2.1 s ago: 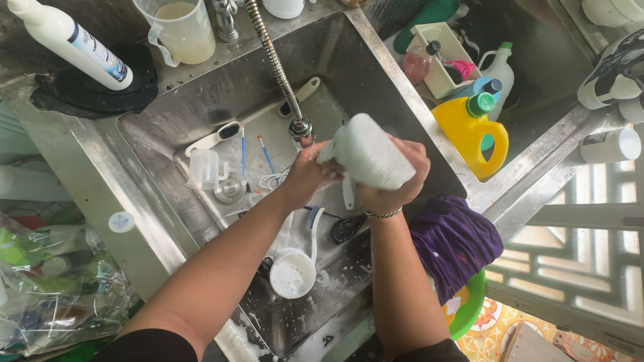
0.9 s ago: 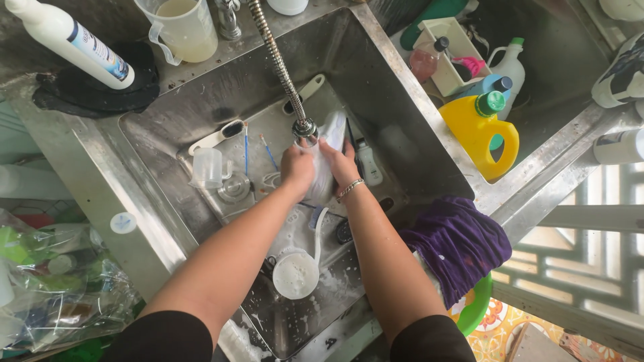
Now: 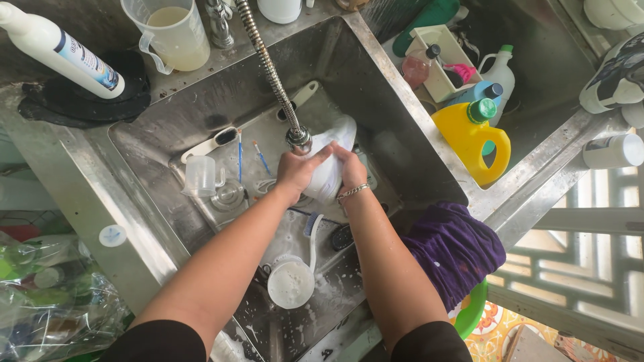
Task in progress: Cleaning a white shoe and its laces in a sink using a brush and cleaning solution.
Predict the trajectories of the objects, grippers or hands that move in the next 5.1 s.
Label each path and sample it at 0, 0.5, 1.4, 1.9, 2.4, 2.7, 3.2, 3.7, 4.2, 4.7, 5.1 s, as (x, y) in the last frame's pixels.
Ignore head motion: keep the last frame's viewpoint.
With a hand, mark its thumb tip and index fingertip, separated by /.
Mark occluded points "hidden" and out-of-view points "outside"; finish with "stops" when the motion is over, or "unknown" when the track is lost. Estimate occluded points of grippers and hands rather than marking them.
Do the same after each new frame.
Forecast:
left hand: (325, 148)/(325, 156) (332, 156)/(325, 153) (332, 152)/(326, 154) (331, 152)/(319, 152) (321, 147)/(311, 157) (310, 139)/(313, 154) (327, 150)/(328, 153) (337, 161)/(323, 151) (330, 146)/(325, 149) (329, 154)/(323, 151) (322, 142)/(307, 168)

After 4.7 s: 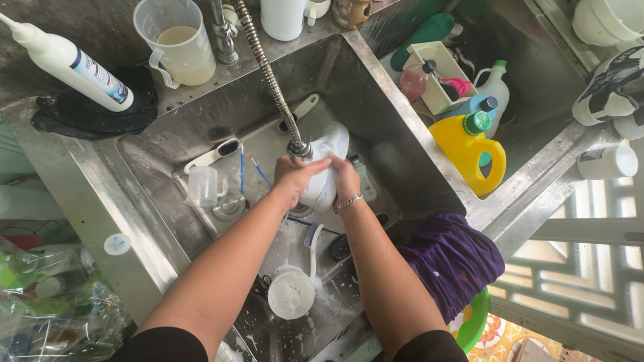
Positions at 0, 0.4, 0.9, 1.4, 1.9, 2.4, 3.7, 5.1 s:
left hand: (329, 162)/(323, 159) (322, 150)/(307, 176) (300, 152)/(309, 152) (323, 152)/(318, 164) (321, 156)/(315, 160) (300, 152)/(307, 157) (332, 159)/(330, 152) (323, 150)/(315, 169)
right hand: (334, 156)/(328, 156) (327, 156)/(322, 153) (328, 158)/(324, 157) (329, 159)/(325, 160) (328, 159)/(326, 155) (319, 159)/(329, 155) (337, 151)/(326, 154) (335, 153)/(322, 156)

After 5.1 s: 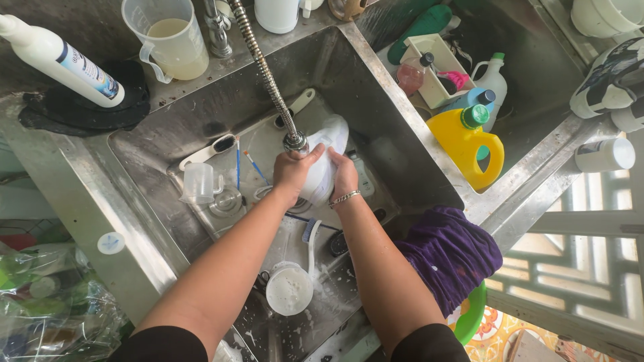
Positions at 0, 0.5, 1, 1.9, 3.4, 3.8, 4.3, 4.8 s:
white shoe: (324, 159) (322, 163) (322, 159) (304, 175) (321, 161) (324, 159) (344, 149) (338, 151)
left hand: (320, 145)/(312, 164) (322, 147)/(319, 159) (330, 152)/(319, 153) (290, 166)/(291, 171) (293, 178)/(302, 164) (295, 178)/(302, 171) (301, 195)/(311, 162) (286, 165)/(288, 155)
right hand: (332, 148)/(319, 152) (330, 150)/(320, 153) (332, 150)/(318, 152) (302, 176)/(299, 171) (322, 166)/(325, 163) (324, 165)/(331, 158) (336, 151)/(350, 150) (344, 149)/(367, 144)

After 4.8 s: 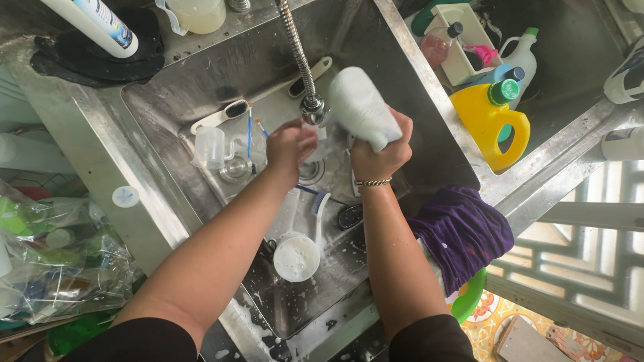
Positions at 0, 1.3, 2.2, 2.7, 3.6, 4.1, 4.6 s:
white shoe: (362, 111) (310, 132) (298, 184) stops
bunch of white shoelaces: (281, 193) (281, 193) (215, 132) (223, 223) (250, 299) outside outside
left hand: (300, 131)/(303, 122) (292, 106)/(277, 98) (291, 117)/(257, 87) (297, 128)/(325, 146) (252, 179)/(249, 191) (273, 169)/(303, 187) (314, 185)/(337, 175)
right hand: (364, 115)/(389, 111) (282, 151)/(280, 141) (296, 145)/(294, 138) (346, 154)/(342, 143) (288, 270)/(281, 261) (309, 231)/(299, 222) (312, 198)/(328, 181)

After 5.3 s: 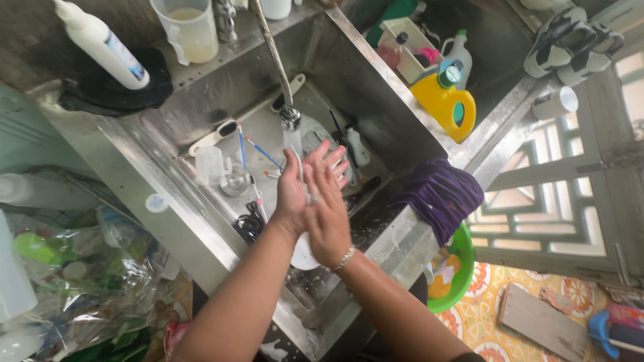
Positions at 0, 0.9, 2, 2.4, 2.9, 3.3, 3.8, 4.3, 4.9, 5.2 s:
bunch of white shoelaces: (307, 191) hidden (271, 158) (286, 160) (303, 177) (285, 155) (302, 165) (296, 159) (311, 175) (314, 179)
white scrub brush with blue bristles: hidden hidden (299, 154) (304, 173) (311, 161) (310, 171) (321, 172) (312, 182) (323, 168) (327, 164)
left hand: (292, 149)/(332, 142) (294, 157)/(330, 143) (251, 140)/(262, 141) (265, 142)/(281, 146) (284, 151)/(297, 144) (293, 149)/(293, 150) (304, 161)/(307, 159) (293, 155)/(303, 156) (295, 154)/(313, 154) (296, 158)/(307, 154)
right hand: (308, 207)/(308, 172) (290, 183)/(288, 139) (296, 157)/(292, 151) (312, 190)/(315, 168) (313, 187)/(316, 167) (312, 195)/(316, 175) (322, 190)/(326, 168) (318, 207)/(323, 183) (325, 200)/(328, 177) (327, 188)/(328, 174)

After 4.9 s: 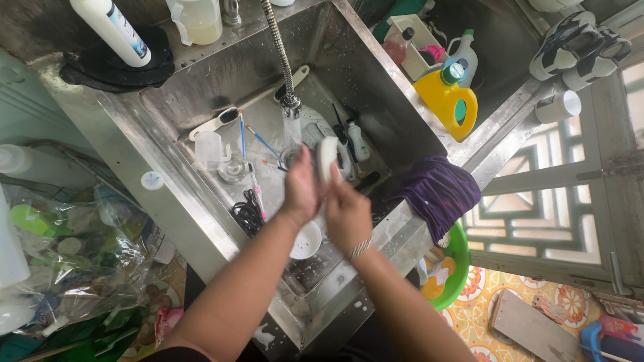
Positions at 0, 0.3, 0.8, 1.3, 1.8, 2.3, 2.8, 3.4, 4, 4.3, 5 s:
bunch of white shoelaces: (315, 169) (318, 174) (313, 161) (316, 161) (316, 168) (309, 156) (319, 169) (284, 141) (293, 144) (305, 156) (317, 168)
white scrub brush with blue bristles: (328, 163) (332, 160) (325, 178) (330, 175) (332, 167) (312, 182) (336, 164) (331, 191) (301, 243) (349, 195) (332, 168)
left hand: (300, 149)/(318, 149) (301, 152)/(312, 149) (299, 149)/(312, 150) (297, 150)/(310, 151) (296, 150)/(318, 151) (286, 150)/(309, 152) (293, 156)/(306, 155) (260, 133)/(268, 126) (251, 121)/(296, 109) (279, 129)/(317, 122) (304, 154)/(314, 152)
right hand: (328, 195)/(332, 172) (330, 183)/(332, 169) (326, 200)/(332, 179) (328, 201)/(332, 181) (327, 195)/(334, 172) (318, 208)/(324, 183) (331, 189)/(338, 169) (333, 211)/(333, 191) (306, 256)/(311, 246) (348, 222)/(349, 199) (329, 192)/(335, 179)

